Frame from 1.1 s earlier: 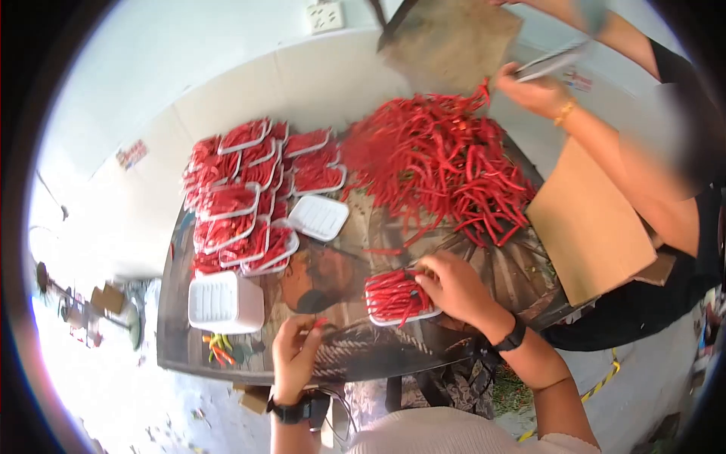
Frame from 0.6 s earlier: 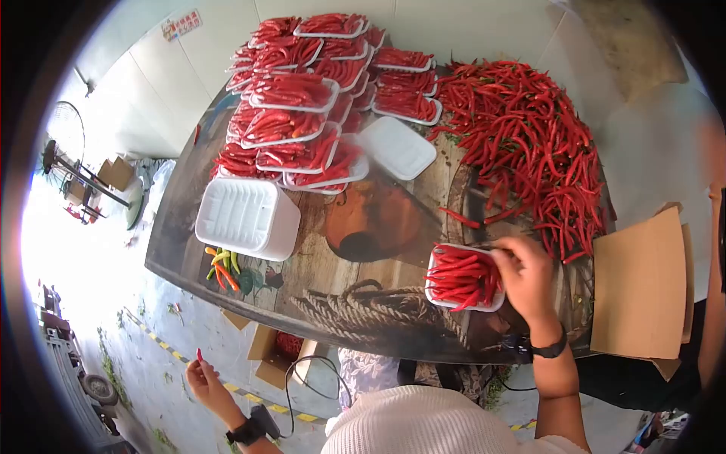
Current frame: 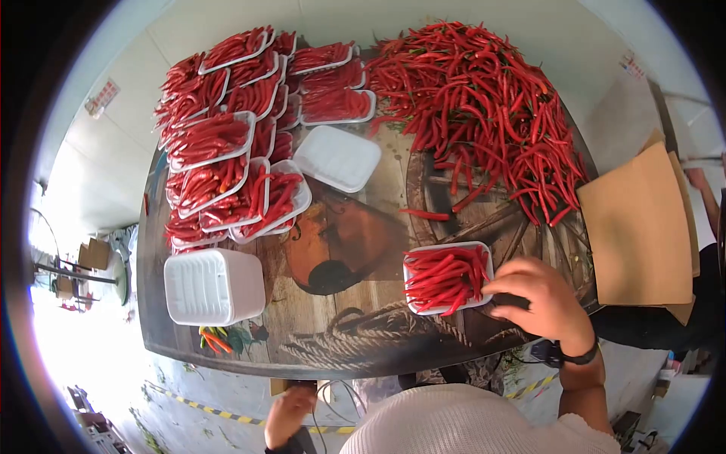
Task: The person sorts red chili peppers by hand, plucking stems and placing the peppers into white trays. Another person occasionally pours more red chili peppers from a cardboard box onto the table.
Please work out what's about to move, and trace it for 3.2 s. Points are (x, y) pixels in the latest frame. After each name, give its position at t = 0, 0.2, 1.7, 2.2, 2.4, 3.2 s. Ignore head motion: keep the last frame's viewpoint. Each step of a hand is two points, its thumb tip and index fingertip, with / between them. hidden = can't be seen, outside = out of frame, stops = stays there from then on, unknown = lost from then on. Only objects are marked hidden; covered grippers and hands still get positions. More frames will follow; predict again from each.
red chili pepper: (425, 215) (425, 215) (527, 199) (547, 237) (536, 232) (301, 336)
left hand: (311, 403)/(308, 395) (361, 402)/(351, 377) (441, 304)/(430, 239) (441, 304)/(432, 241) (440, 320)/(446, 244) (297, 349)/(298, 343)
right hand: (499, 315)/(491, 293) (464, 303)/(460, 296) (538, 214)/(542, 207) (553, 252)/(558, 249) (544, 247)/(549, 243) (491, 225)/(493, 213)

